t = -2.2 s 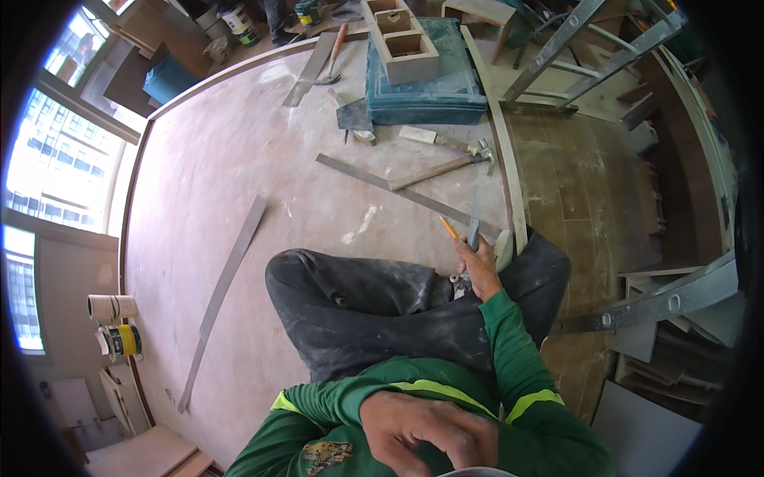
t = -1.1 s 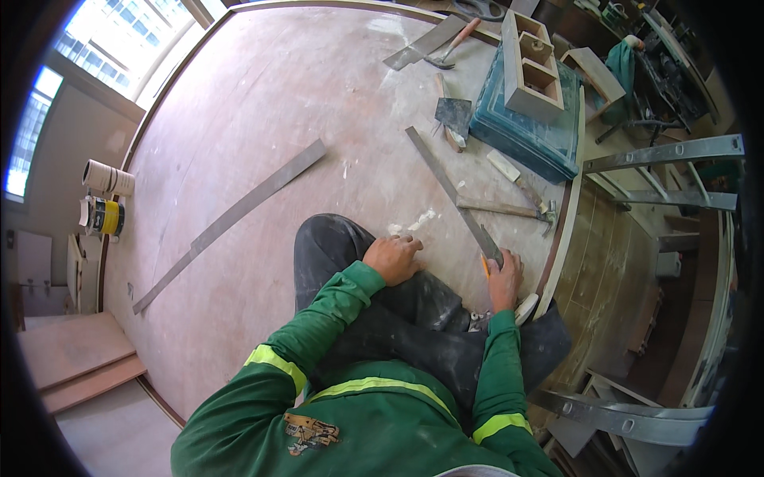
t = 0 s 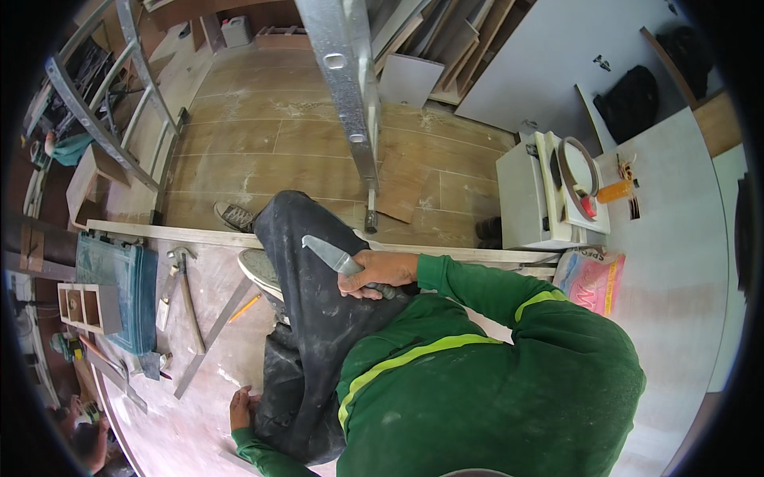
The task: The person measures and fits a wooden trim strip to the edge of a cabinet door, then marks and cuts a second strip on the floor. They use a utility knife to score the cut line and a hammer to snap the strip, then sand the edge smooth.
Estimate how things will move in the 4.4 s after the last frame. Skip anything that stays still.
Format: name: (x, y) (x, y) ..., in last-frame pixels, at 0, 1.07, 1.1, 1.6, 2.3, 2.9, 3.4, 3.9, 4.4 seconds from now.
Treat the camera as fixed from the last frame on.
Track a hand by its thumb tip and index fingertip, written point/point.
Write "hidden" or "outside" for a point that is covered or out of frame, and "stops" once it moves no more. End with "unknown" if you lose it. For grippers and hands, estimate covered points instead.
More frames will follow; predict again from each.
grey hooked scoring knife: (350, 267) (352, 229) (350, 229) (318, 259) (264, 305) (259, 319) (251, 307) (252, 309) (262, 334)
left hand: (242, 389)/(250, 387) (240, 385)/(243, 382) (240, 387)/(243, 384) (240, 391)/(238, 390) (242, 401)/(242, 407) (236, 395)/(237, 402) (236, 391)/(236, 399) (236, 393)/(236, 401) (245, 400)/(243, 405)
right hand: (337, 289)/(343, 295) (347, 241)/(340, 257) (344, 242)/(338, 257) (296, 247)/(300, 271) (219, 280)/(228, 292) (217, 313)/(224, 318) (213, 308)/(224, 312) (215, 312)/(222, 315) (222, 336)/(227, 334)

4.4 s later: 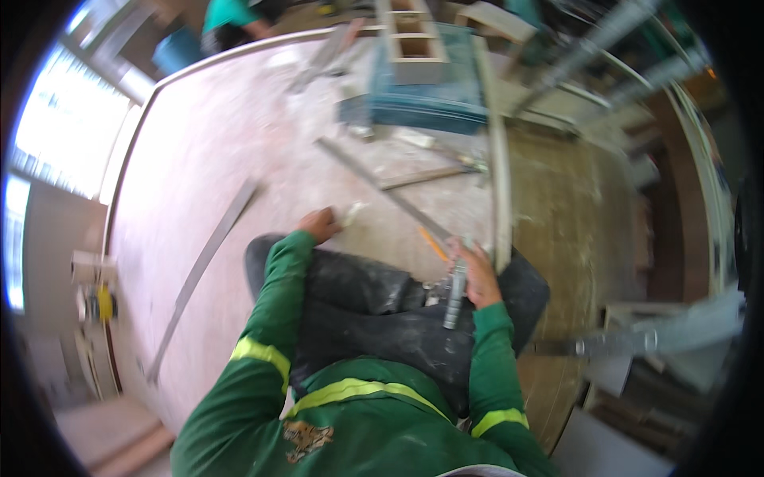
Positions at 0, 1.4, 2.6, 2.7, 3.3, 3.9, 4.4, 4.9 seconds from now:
grey hooked scoring knife: (457, 286) (405, 228) (416, 266) (416, 273) (387, 261) (437, 248) (339, 262) (321, 276)
short wide notched laminate strip: (315, 62) (315, 62) (259, 89) (283, 107) (378, 202) (412, 213) (322, 219) (287, 237)
left hand: (336, 229)/(326, 224) (337, 76)/(319, 74) (244, 171)/(239, 152) (256, 198)/(247, 174) (323, 256)/(323, 229) (319, 244)/(315, 223) (300, 243)/(307, 221) (259, 246)/(257, 237)
right hand: (454, 241)/(448, 242) (392, 225)/(394, 229) (402, 256)/(403, 252) (403, 256)/(404, 253) (384, 219)/(386, 222) (434, 216)/(436, 216) (317, 259)/(326, 252) (306, 295)/(313, 256)

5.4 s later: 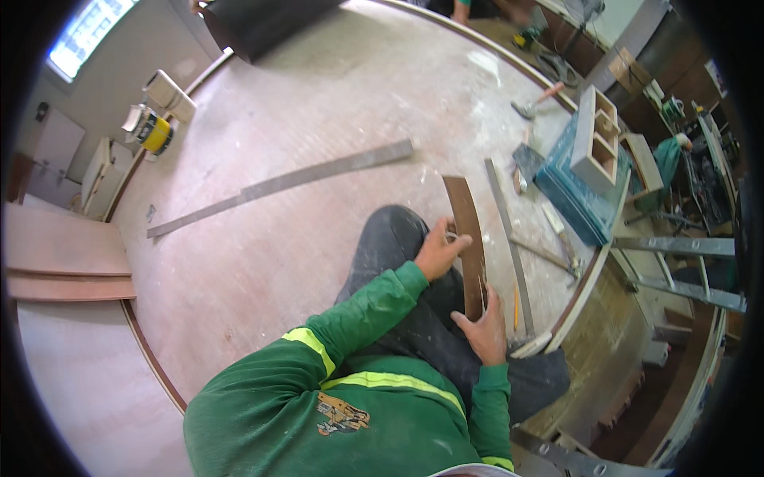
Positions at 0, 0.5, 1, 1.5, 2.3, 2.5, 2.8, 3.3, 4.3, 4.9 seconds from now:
grey hooked scoring knife: (485, 304) (533, 331) (589, 374) (556, 351) (569, 337) (570, 336) (570, 334) (568, 332) (509, 267) (501, 219)
short wide notched laminate strip: (469, 244) (514, 278) (547, 251) (529, 306) (544, 300) (547, 298) (548, 298) (545, 295) (502, 183) (480, 137)
long stepped laminate strip: (277, 184) (277, 184) (277, 184) (277, 184) (277, 184) (277, 184) (277, 184) (277, 184) (277, 184) (260, 229)
left hand: (470, 239)/(462, 226) (495, 291)/(509, 258) (513, 264)/(514, 259) (510, 312)/(510, 291) (517, 288)/(512, 281) (519, 287)/(514, 280) (520, 285)/(515, 280) (515, 285)/(508, 279) (446, 199)/(444, 184) (307, 197)/(295, 188)
right hand: (459, 314)/(491, 284) (510, 347)/(530, 320) (611, 366)/(598, 342) (572, 328)/(555, 317) (579, 319)/(561, 314) (579, 320)/(561, 315) (580, 318)/(561, 313) (575, 315)/(557, 311) (496, 251)/(503, 248) (485, 211)/(493, 206)

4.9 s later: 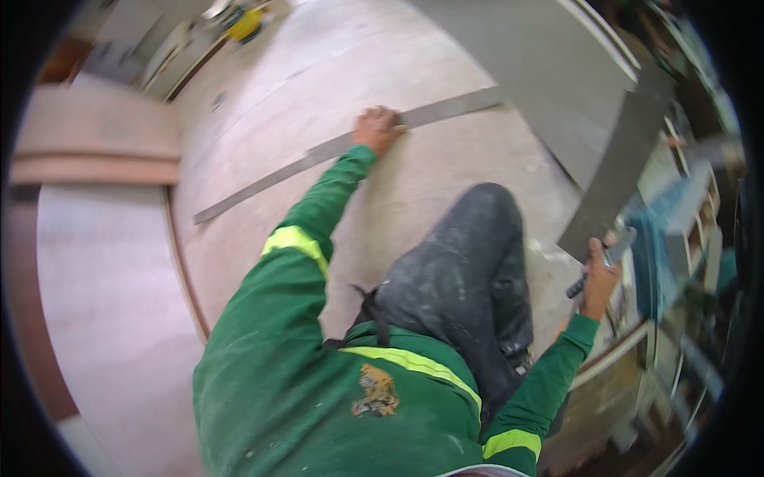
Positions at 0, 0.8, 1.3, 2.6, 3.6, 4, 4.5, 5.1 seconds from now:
grey hooked scoring knife: (602, 262) (537, 88) (522, 66) (496, 74) (553, 107) (558, 111) (555, 114) (537, 107)
short wide notched laminate strip: (621, 161) (498, 44) (492, 45) (477, 50) (535, 85) (541, 88) (538, 93) (519, 85)
long stepped laminate strip: (340, 144) (365, 121) (385, 102) (358, 154) stops
left hand: (406, 132)/(396, 118) (450, 75)/(448, 61) (472, 55)/(471, 52) (475, 57)/(472, 50) (527, 90)/(524, 82) (534, 93)/(529, 85) (530, 98)/(527, 89) (514, 91)/(510, 83)
right hand: (592, 245)/(600, 243) (524, 80)/(530, 78) (513, 64)/(517, 62) (501, 88)/(499, 64) (557, 128)/(554, 103) (562, 133)/(561, 108) (559, 139)/(557, 112) (540, 131)/(539, 105)

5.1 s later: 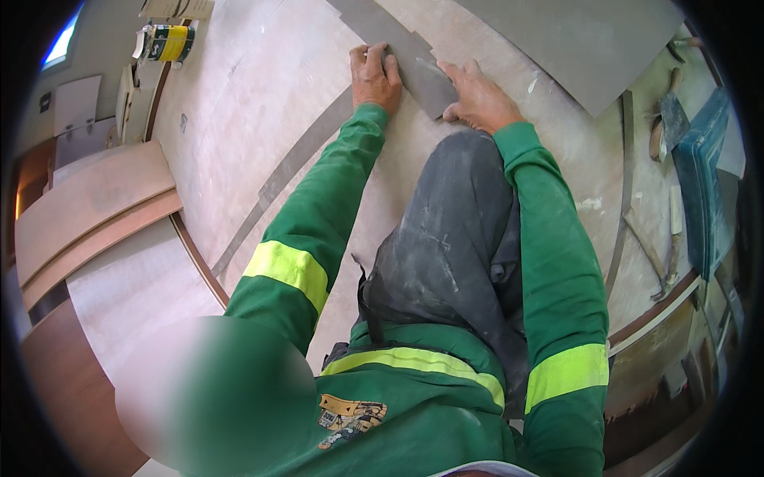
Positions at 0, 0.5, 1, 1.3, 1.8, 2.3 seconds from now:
grey hooked scoring knife: (439, 72) (474, 76) (501, 80) stops
short wide notched laminate strip: (396, 45) (437, 53) (466, 55) (469, 55) (465, 54) (463, 53)
left hand: (393, 58)/(384, 44) (426, 62)/(420, 49) (455, 66)/(451, 51) (461, 64)/(456, 50) (456, 64)/(452, 51) (453, 63)/(449, 49)
right hand: (452, 115)/(445, 65) (485, 118)/(478, 71) (511, 122)/(506, 76) (512, 121)/(510, 75) (508, 121)/(506, 84) (507, 121)/(504, 80)

